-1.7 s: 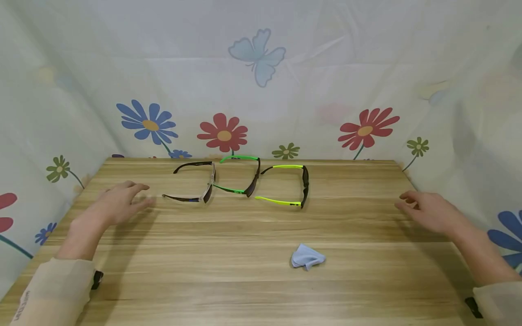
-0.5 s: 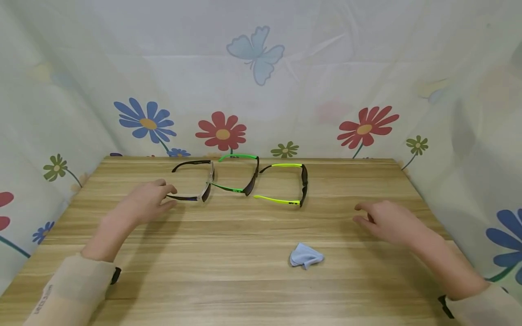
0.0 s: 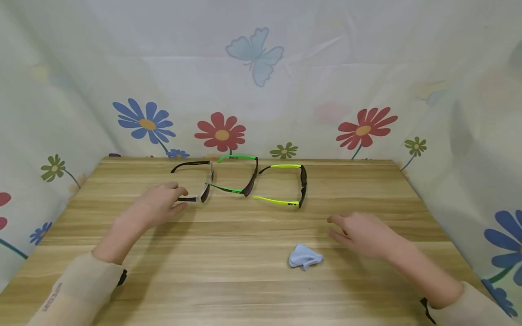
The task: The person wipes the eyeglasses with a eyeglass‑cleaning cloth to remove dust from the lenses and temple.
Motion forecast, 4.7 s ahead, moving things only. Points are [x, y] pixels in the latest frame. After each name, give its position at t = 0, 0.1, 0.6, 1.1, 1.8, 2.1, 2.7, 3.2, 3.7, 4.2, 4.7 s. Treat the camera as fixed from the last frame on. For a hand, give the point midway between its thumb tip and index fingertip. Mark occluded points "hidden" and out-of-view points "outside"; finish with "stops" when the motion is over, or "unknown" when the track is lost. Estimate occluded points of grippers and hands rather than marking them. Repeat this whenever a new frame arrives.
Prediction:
light blue cleaning cloth: [304, 257] [304, 257] [304, 257] [301, 256] [302, 257] [303, 256] [305, 256] [304, 249] [305, 244] [303, 241] [301, 239]
left hand: [194, 199] [196, 198] [200, 201] [201, 201] [199, 201] [198, 200] [201, 199] [200, 192] [195, 187] [189, 183] [191, 185]
right hand: [330, 226] [326, 229] [310, 244] [306, 255] [310, 259] [313, 260] [315, 256] [314, 249] [313, 244] [311, 240] [310, 237]

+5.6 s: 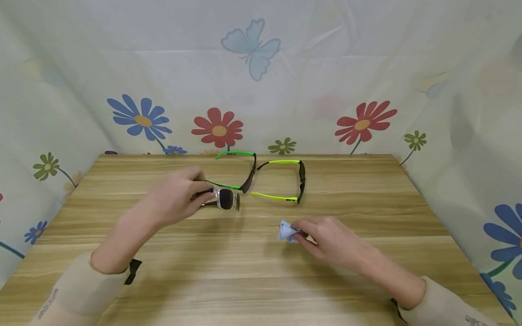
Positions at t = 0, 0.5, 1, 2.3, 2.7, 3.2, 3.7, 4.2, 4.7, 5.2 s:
clear-framed sunglasses with black temples: [226, 198] [240, 206] [250, 213] [264, 208] [264, 211] [261, 214] [260, 210] [264, 209] [264, 209] [263, 205]
light blue cleaning cloth: [288, 232] [283, 228] [274, 225] [264, 220] [270, 213] [265, 217] [264, 217] [269, 212] [272, 210] [265, 216]
left hand: [219, 197] [232, 202] [242, 209] [257, 218] [256, 213] [258, 211] stops
right hand: [296, 233] [291, 231] [283, 228] [269, 218] [277, 211] [273, 215] [270, 214] [277, 209] [279, 209] [273, 212]

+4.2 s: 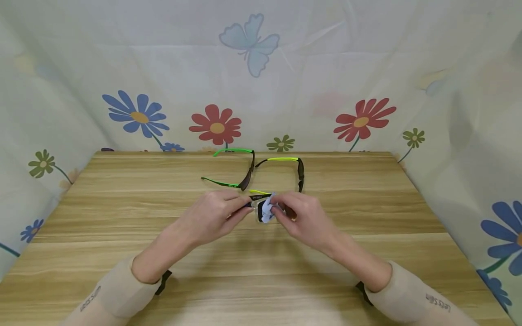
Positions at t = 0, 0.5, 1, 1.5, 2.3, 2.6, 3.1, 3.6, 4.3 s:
clear-framed sunglasses with black temples: [262, 207] [262, 207] [261, 203] [261, 201] [264, 205] [264, 202] [264, 199] [264, 200] [264, 195]
light blue cleaning cloth: [268, 210] [270, 208] [263, 214] [265, 208] [274, 203] [279, 197] [280, 200] [276, 202] [283, 202]
left hand: [256, 208] [257, 206] [258, 207] [259, 206] [256, 201] [251, 198] [247, 195] stops
right hand: [275, 207] [277, 207] [271, 210] [272, 205] [280, 201] [287, 197] [290, 200] [281, 202] [287, 201]

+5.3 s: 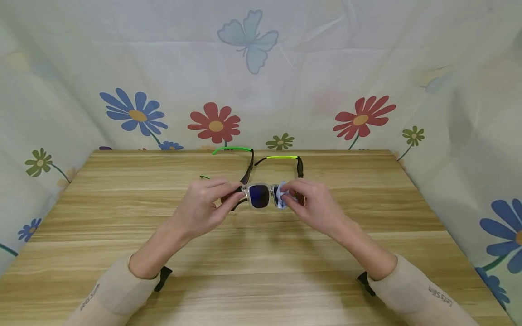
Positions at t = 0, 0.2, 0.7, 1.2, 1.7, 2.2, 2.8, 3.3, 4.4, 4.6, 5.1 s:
clear-framed sunglasses with black temples: [266, 196] [265, 195] [266, 196] [266, 199] [268, 199] [268, 197] [268, 204] [266, 212] [264, 219] [262, 219] [262, 212]
light blue cleaning cloth: [282, 196] [284, 196] [285, 197] [279, 200] [283, 199] [288, 197] [283, 203] [279, 209] [278, 219] [275, 219] [273, 214]
left hand: [249, 194] [248, 193] [249, 194] [252, 198] [253, 197] [251, 195] [254, 201] [258, 206] [254, 214] [249, 214] [246, 199]
right hand: [285, 196] [288, 195] [288, 196] [282, 199] [286, 197] [292, 195] [288, 198] [281, 206] [279, 216] stops

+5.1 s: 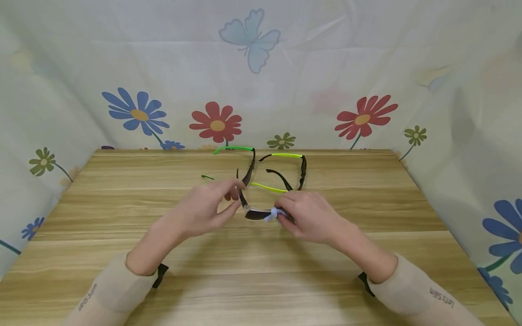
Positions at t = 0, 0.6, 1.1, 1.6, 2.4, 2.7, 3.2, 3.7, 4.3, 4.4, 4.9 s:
clear-framed sunglasses with black temples: [263, 211] [264, 191] [264, 188] [261, 189] [262, 186] [263, 186] [268, 187] [269, 188] [271, 190] stops
light blue cleaning cloth: [275, 214] [272, 198] [271, 195] [267, 195] [259, 194] [258, 194] [261, 195] [263, 193] [262, 199] [262, 199] [265, 193]
left hand: [248, 198] [251, 182] [253, 183] [249, 185] [252, 187] [256, 188] [260, 191] stops
right hand: [281, 213] [284, 200] [281, 195] [277, 194] [266, 192] [263, 192] [264, 190] [268, 190] [264, 194] [265, 192] [268, 189]

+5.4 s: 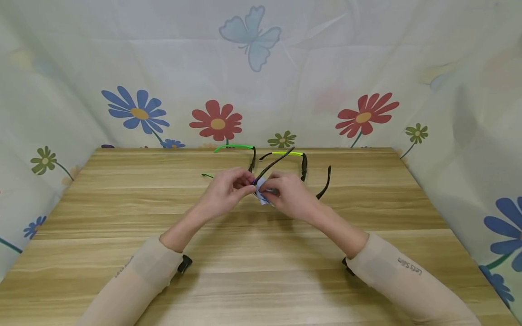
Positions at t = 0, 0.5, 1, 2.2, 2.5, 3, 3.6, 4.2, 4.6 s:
clear-framed sunglasses with black temples: [270, 189] [271, 190] [271, 192] [263, 191] [264, 193] [264, 192] [263, 195] stops
light blue cleaning cloth: [262, 193] [264, 194] [264, 193] [273, 205] [273, 206] [277, 199] [273, 202] [278, 199] [275, 205]
right hand: [265, 194] [267, 187] [267, 190] [277, 199] [276, 201] [284, 199] [278, 199] [284, 198] [282, 202]

